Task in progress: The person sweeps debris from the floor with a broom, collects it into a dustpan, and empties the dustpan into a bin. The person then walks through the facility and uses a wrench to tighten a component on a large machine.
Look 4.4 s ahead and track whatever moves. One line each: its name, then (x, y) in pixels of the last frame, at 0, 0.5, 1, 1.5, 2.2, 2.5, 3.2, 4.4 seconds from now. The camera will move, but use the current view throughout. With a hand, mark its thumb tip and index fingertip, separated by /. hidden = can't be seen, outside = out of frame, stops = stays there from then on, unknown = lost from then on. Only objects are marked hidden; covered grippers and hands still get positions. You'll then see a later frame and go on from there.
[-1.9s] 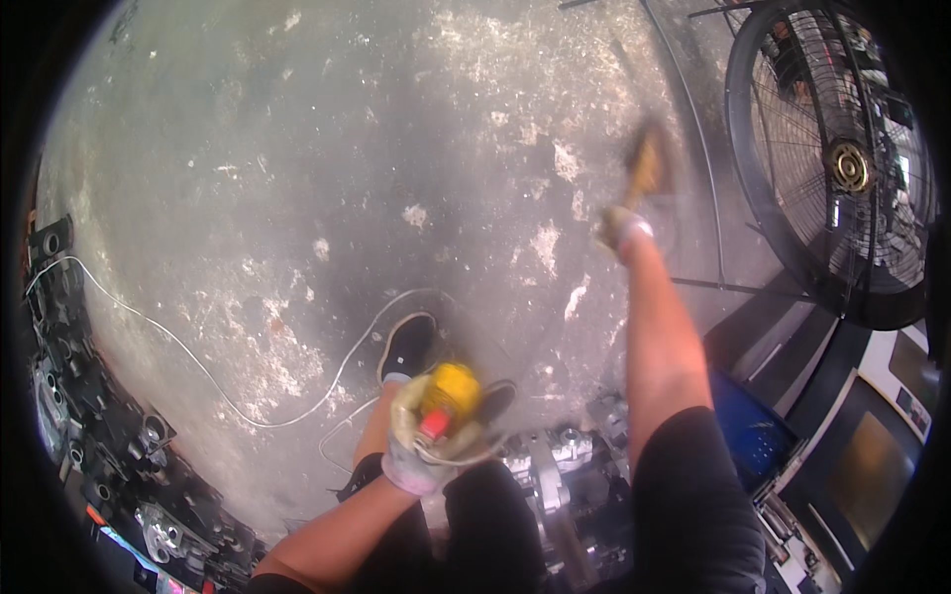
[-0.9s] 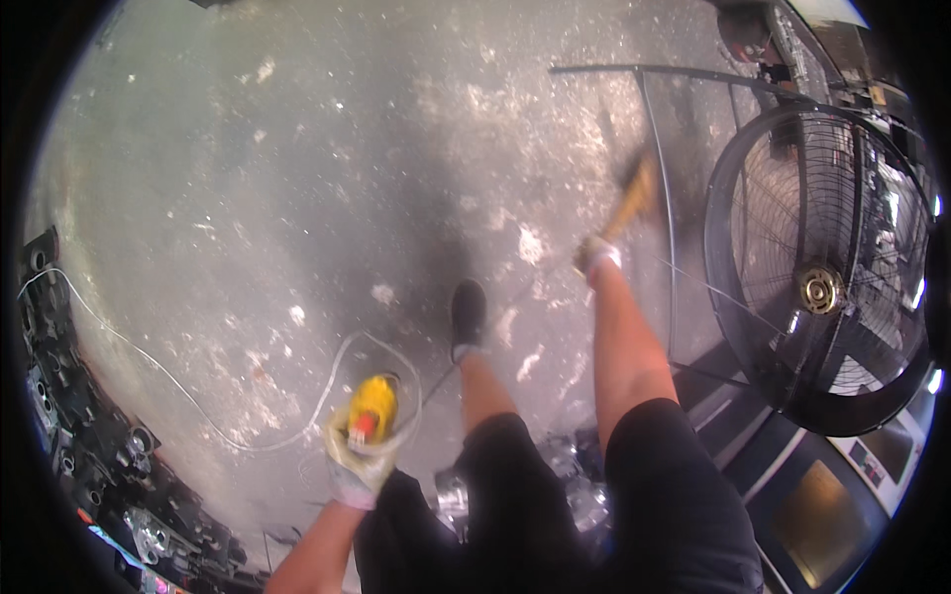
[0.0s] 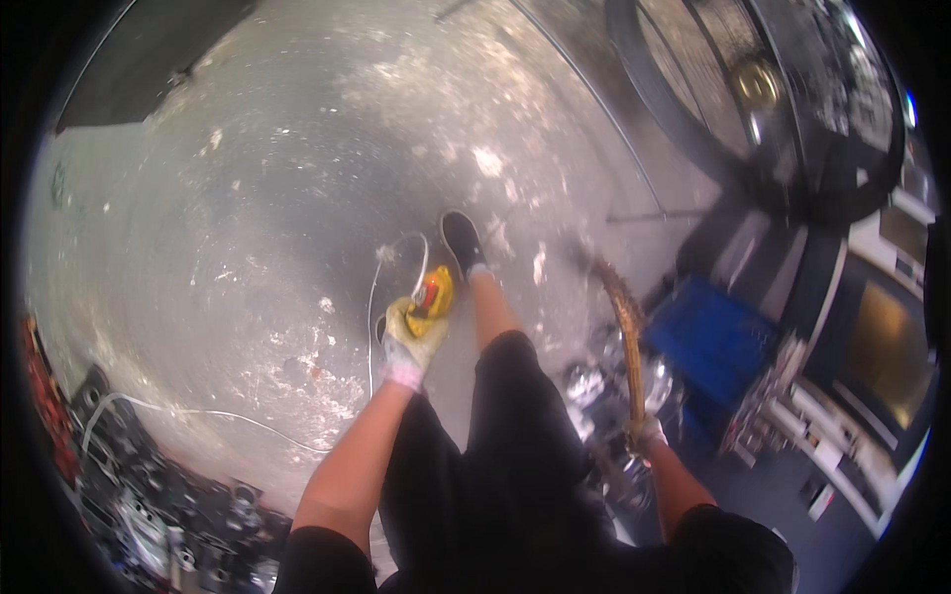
straw broom: (629, 330) (608, 383) (630, 376) (624, 370) (546, 302) (371, 348) (280, 304) outside
white extension cord with yellow socket: (432, 297) (512, 306) (599, 346) (569, 323) (565, 334) stops
left hand: (442, 324)/(416, 306) (515, 324)/(494, 302) (597, 357)/(586, 340) (569, 331)/(558, 318) (304, 401)/(292, 393) (309, 505)/(306, 501) (362, 509)/(364, 512) (281, 376)/(288, 378)
right hand: (626, 427)/(629, 421) (582, 471)/(585, 467) (596, 477)/(599, 470) (596, 462)/(598, 455) (516, 366)/(518, 370) (422, 429)/(432, 430) (339, 377)/(346, 380) outside

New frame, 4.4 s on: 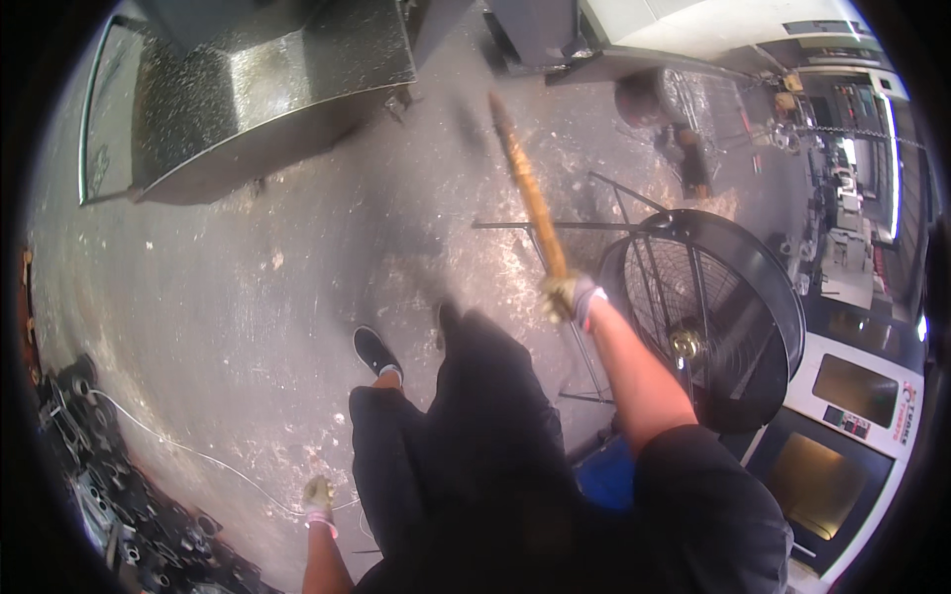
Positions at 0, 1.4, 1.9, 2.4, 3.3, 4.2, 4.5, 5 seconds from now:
straw broom: (529, 190) (527, 133) (452, 174) (374, 199) (308, 333) (282, 281) (158, 368) (303, 342)
left hand: (321, 481)/(323, 482) (446, 507)/(445, 510) (465, 496)/(466, 497) (515, 520)/(515, 519) (527, 515)/(531, 509) (459, 529)/(463, 525) (423, 534)/(429, 529) (406, 551)/(408, 545)
right hand: (540, 279)/(544, 278) (516, 184)/(519, 189) (504, 224)/(510, 224) (371, 240)/(373, 239) (317, 350)/(321, 349) (293, 292)/(295, 293) (172, 375)/(176, 376) (323, 362)/(329, 364)

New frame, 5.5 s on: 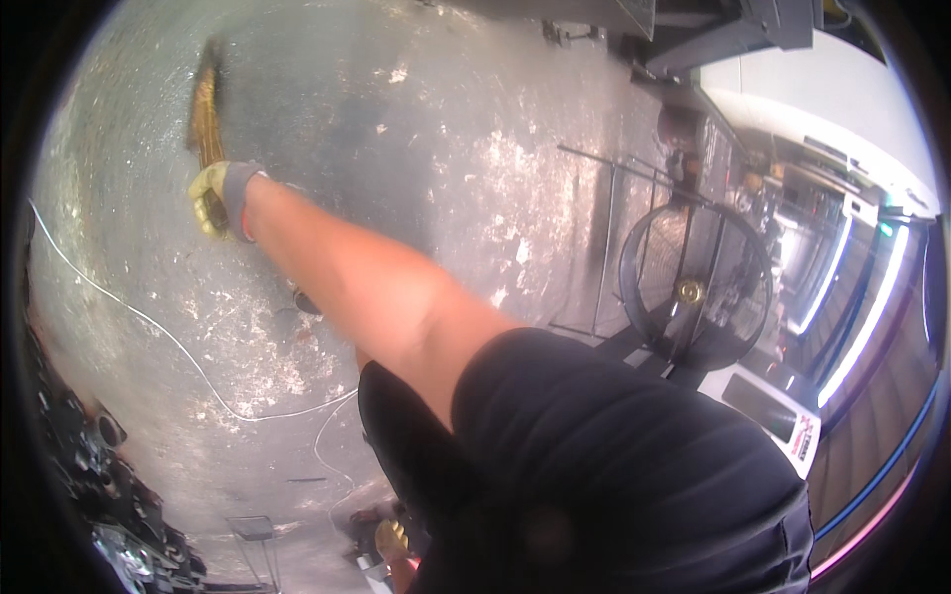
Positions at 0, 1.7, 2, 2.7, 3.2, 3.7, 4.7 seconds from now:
straw broom: (208, 126) hidden (168, 262) (185, 442) (195, 423) (183, 404) (235, 453)
white extension cord with yellow socket: (238, 416) (238, 416) (238, 416) (238, 416) (238, 416) (456, 427) (476, 470)
left hand: (379, 521)/(385, 515) (428, 442)/(429, 435) (431, 443)/(447, 434) (407, 481)/(419, 467) (335, 414)/(350, 416) (349, 385)/(349, 382) (403, 486)/(399, 482)
right hand: (194, 202)/(199, 201) (338, 107)/(342, 105) (226, 131)/(223, 118) (165, 432)/(157, 423) (173, 436)/(167, 432) (159, 417)/(154, 414) (199, 539)/(191, 536)

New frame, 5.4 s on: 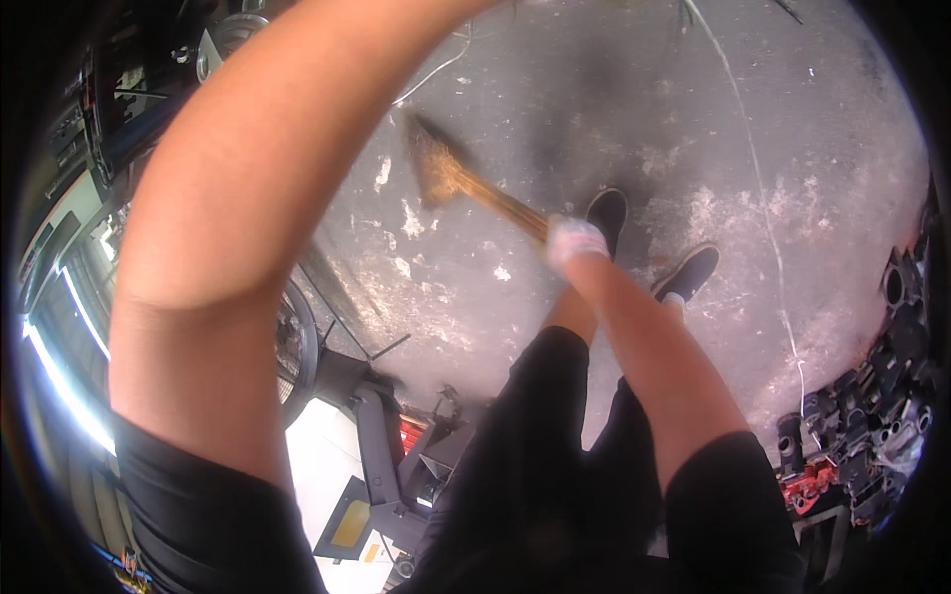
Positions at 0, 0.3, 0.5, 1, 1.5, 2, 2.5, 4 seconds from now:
straw broom: (475, 189) (706, 194) (799, 283) (792, 143) (840, 230) hidden (910, 174) (837, 306)
white extension cord with yellow socket: (736, 97) (749, 73) (735, 53) (473, 22) outside outside hidden (841, 35)
right hand: (552, 245)/(571, 231) (743, 313)/(756, 310) (789, 393)/(799, 400) (786, 255)/(788, 271) (818, 339)/(810, 346) unknown

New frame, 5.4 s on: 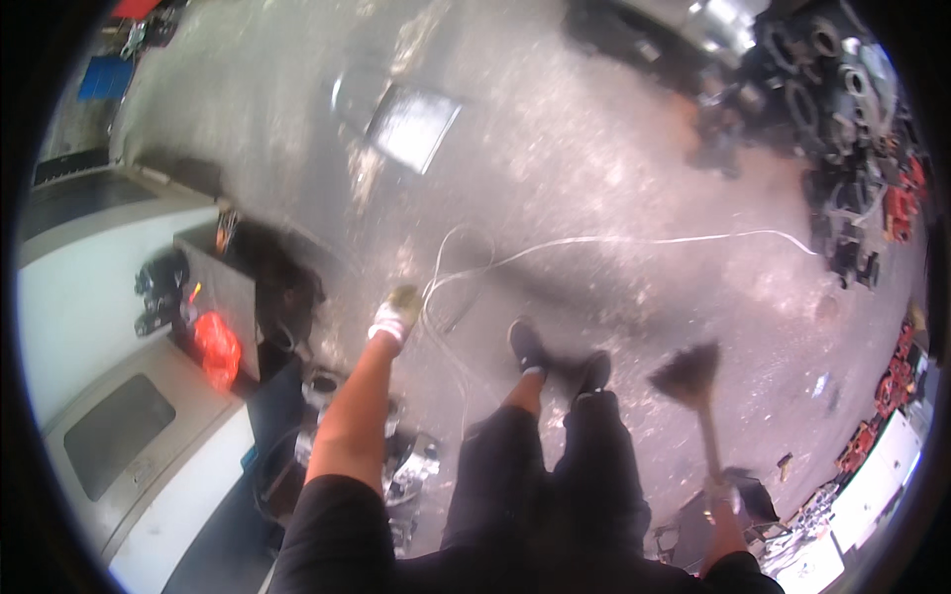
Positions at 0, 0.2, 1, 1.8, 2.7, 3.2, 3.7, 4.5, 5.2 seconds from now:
straw broom: (703, 413) (691, 406) (726, 183) (712, 270) (633, 448) (598, 422) (713, 405) (592, 434) (692, 420)
white extension cord with yellow socket: (483, 267) (493, 465) stops
long-handled metal dustpan: (412, 126) (412, 126) (412, 126) (397, 117) (751, 199) (826, 286) (824, 267) (812, 294) (786, 296)
left hand: (411, 298)/(414, 289) (387, 285)/(390, 271) (312, 128)/(287, 98) (334, 132)/(339, 132) (856, 150)/(844, 141) (925, 258)/(920, 256) (924, 281)/(924, 279) (900, 309)/(898, 306) (885, 293)/(882, 291)
right hand: (708, 479)/(714, 488) (689, 470)/(699, 477) (762, 298)/(774, 313) (723, 406)/(737, 429) (580, 445)/(571, 448) (595, 396)/(594, 403) (725, 376)/(725, 375) (596, 419)/(597, 420) (706, 391)/(703, 390)

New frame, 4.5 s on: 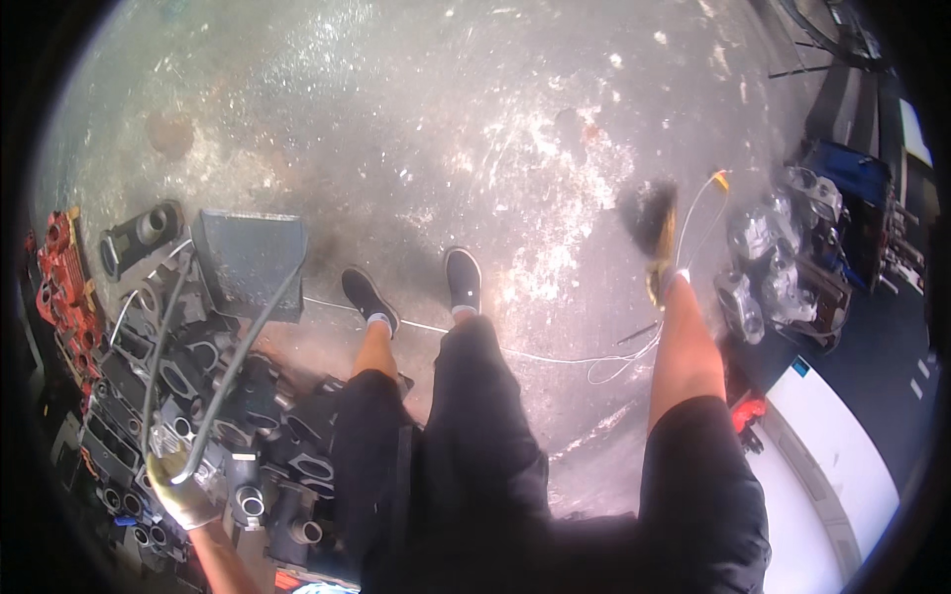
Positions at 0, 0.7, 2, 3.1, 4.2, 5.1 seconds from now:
straw broom: (663, 245) (574, 228) (388, 295) (368, 50) outside hidden
long-handled metal dustpan: (250, 266) (292, 255) (224, 290) (203, 223) (168, 124) (119, 68)
left hand: (150, 452)/(164, 459) (167, 415)/(178, 417) (165, 430)/(171, 439) (117, 372)/(125, 378) (89, 245)/(97, 245) (65, 147)/(76, 144)
right hand: (647, 260)/(648, 264) (554, 320)/(558, 326) (358, 303)/(367, 315) (316, 83)/(315, 86) (223, 14)/(224, 12) unknown

